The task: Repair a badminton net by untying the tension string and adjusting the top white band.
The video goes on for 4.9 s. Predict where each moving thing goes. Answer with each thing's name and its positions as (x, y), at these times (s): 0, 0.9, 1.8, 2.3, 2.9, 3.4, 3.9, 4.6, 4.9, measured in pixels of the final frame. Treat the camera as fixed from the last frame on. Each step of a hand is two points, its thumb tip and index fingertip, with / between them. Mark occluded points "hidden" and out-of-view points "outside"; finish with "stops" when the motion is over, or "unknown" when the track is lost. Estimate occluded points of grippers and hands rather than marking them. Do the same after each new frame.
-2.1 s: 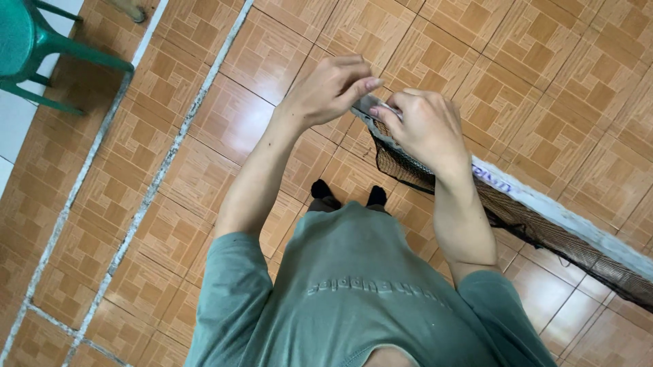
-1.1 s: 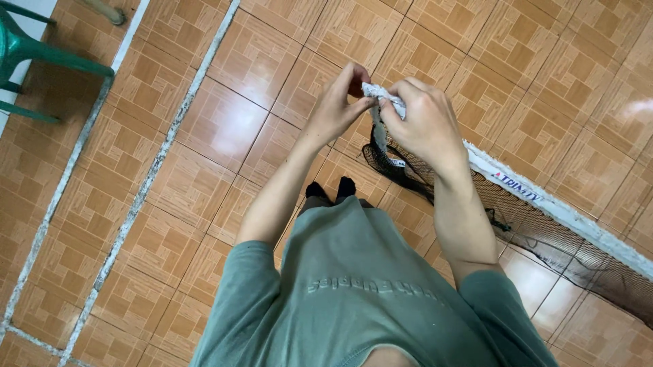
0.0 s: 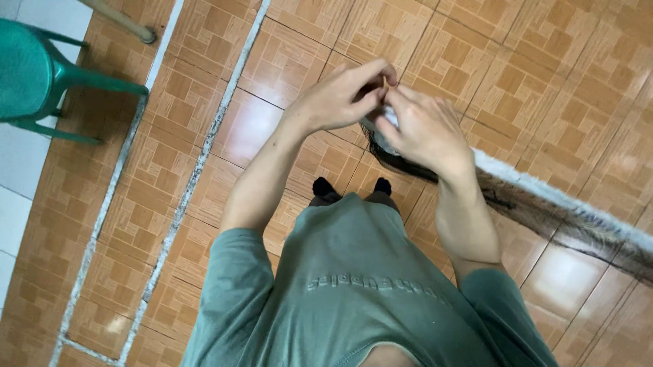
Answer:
black badminton net with white band: (485, 186) (519, 183) (412, 142) (376, 135) (420, 145) (394, 126) (309, 97) (328, 106) (320, 97)
left hand: (381, 88)/(393, 90) (382, 88)/(400, 72) (300, 51)/(295, 44) (277, 60)/(292, 46) (302, 52)/(310, 45) (256, 20)/(265, 22) outside/(200, 3) outside/(256, 32) outside/(226, 25)
right hand: (383, 112)/(389, 114) (411, 97)/(407, 99) (304, 68)/(319, 57) (285, 54)/(300, 61) (315, 75)/(324, 68) (284, 52)/(293, 50) (209, 40)/(222, 24) (220, 38)/(230, 30) (211, 30)/(223, 30)

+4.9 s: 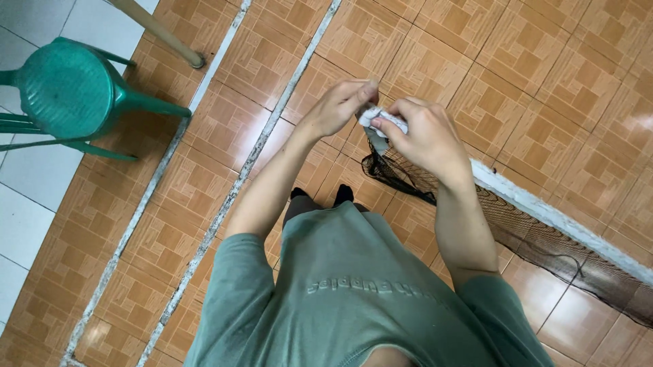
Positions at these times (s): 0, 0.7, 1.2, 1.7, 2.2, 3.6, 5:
black badminton net with white band: (488, 199) (414, 165) (417, 159) (421, 161) (402, 171) (373, 177) (353, 175)
left hand: (371, 89)/(377, 111) (309, 95)/(318, 53) (323, 63)/(325, 43) (310, 65)/(320, 64) (288, 77)/(287, 69) (262, 75)/(251, 87) (236, 69)/(241, 90)
right hand: (383, 125)/(386, 122) (322, 87)/(332, 89) (330, 67)/(347, 76) (327, 82)/(342, 83) (304, 97)/(312, 87) (274, 93)/(279, 90) (250, 90)/(250, 84)

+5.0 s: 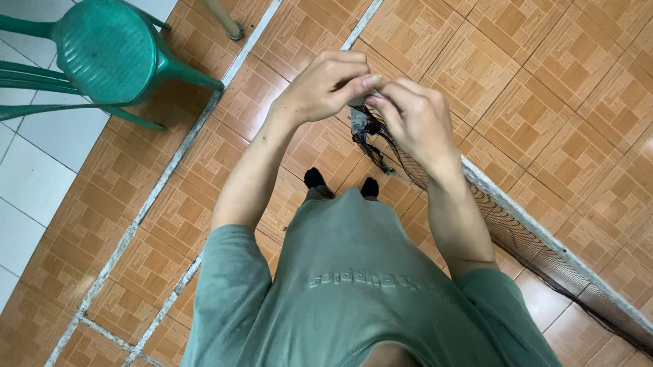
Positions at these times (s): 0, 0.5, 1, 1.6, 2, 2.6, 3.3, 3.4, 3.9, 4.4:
black badminton net with white band: (482, 204) (445, 197) (409, 189) (418, 151) (417, 131) (359, 111) (279, 93) (277, 94) (305, 78) (317, 52)
left hand: (376, 79)/(362, 96) (344, 60)/(318, 72) (321, 60)/(307, 80) (308, 12)/(310, 39) outside/(286, 21) outside (203, 18)/outside (203, 14)/outside outside outside
right hand: (371, 98)/(370, 91) (334, 98)/(345, 91) (322, 78)/(327, 73) (318, 41)/(322, 36) (295, 22)/(304, 29) (242, 0)/outside outside outside outside outside

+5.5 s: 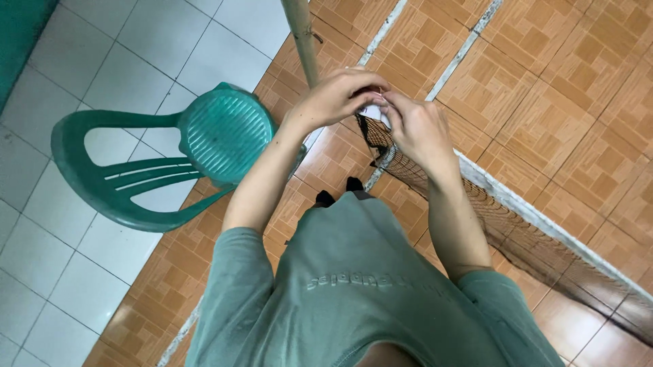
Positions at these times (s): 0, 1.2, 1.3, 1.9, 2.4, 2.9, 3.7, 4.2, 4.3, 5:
black badminton net with white band: (485, 204) (532, 202) (532, 200) (540, 187) (528, 178) (520, 169) (459, 158) (436, 172) (441, 172) (478, 169)
beige twisted tension string: hidden hidden hidden hidden hidden hidden (337, 87) (314, 102) (318, 106) (368, 60)
left hand: (381, 98)/(389, 91) (415, 97)/(408, 93) (412, 93)/(405, 91) (413, 73)/(407, 80) (392, 67)/(385, 75) (414, 46)/(408, 51) (349, 54)/(359, 50) (332, 63)/(338, 62) (340, 65)/(349, 61) (351, 53)/(352, 49)
right hand: (383, 107)/(379, 96) (417, 106)/(411, 99) (422, 102)/(414, 96) (426, 90)/(418, 85) (416, 83)/(411, 79) (404, 74)/(419, 75) (357, 64)/(369, 67) (358, 82)/(356, 75) (342, 72)/(355, 64) (384, 76)/(389, 76)

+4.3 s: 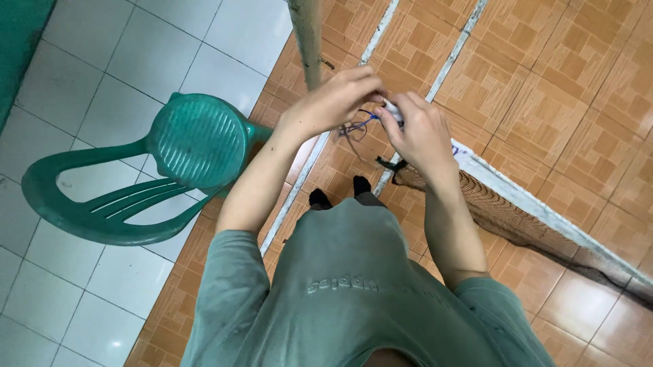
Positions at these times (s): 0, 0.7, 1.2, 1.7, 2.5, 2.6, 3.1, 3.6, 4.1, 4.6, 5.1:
black badminton net with white band: (490, 202) (526, 197) (527, 195) (530, 197) (537, 199) (536, 199) (537, 201) (540, 210) (547, 213) stops
beige twisted tension string: (353, 145) (400, 95) (398, 94) (405, 94) (407, 90) (408, 90) (413, 87) (417, 96) (421, 92) (412, 85) (409, 87)
left hand: (372, 102)/(381, 98) (385, 92)/(386, 88) (397, 101)/(394, 90) (403, 98)/(401, 89) (391, 94)/(395, 85) (390, 89)/(394, 81) (400, 88)/(406, 82) (413, 96)/(419, 93) (408, 89)/(415, 88) (397, 81)/(402, 78) (394, 85)/(396, 83)
right hand: (377, 111)/(387, 101) (416, 109)/(419, 106) (405, 100)/(406, 99) (406, 98)/(406, 96) (424, 101)/(426, 98) (427, 101)/(427, 98) (423, 95)/(421, 91) (411, 100)/(413, 91) (420, 101)/(422, 92) stops

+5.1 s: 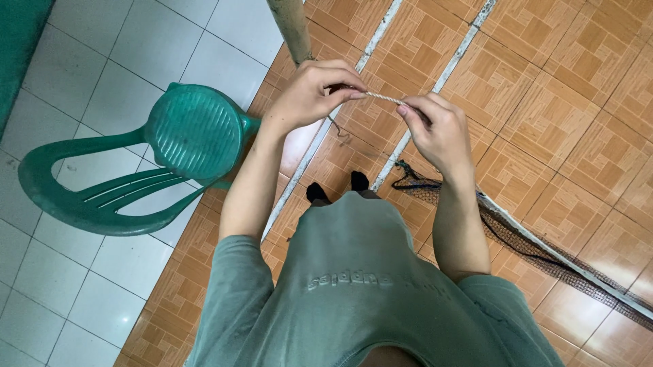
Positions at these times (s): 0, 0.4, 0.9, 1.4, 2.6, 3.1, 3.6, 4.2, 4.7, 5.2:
black badminton net with white band: (512, 234) (511, 237) (510, 242) (509, 248) stops
beige twisted tension string: (383, 97) (377, 104) (377, 104) (374, 99) (371, 96) (370, 96) (368, 102) (368, 101) (366, 106) (365, 110)
left hand: (365, 96)/(368, 93) (372, 104)/(377, 101) (371, 104)/(377, 102) (361, 96)/(364, 95) (354, 100)/(359, 96) (348, 97)/(352, 93) (354, 104)/(359, 100) (353, 104)/(358, 100) (361, 111)/(366, 104) (361, 112)/(365, 111)
right hand: (399, 108)/(399, 103) (377, 108)/(377, 103) (377, 109)/(377, 103) (384, 107)/(385, 101) (389, 103)/(387, 101) (392, 103)/(392, 104) (380, 108)/(379, 104) (380, 107)/(379, 107) (370, 109)/(369, 106) (371, 111)/(368, 111)

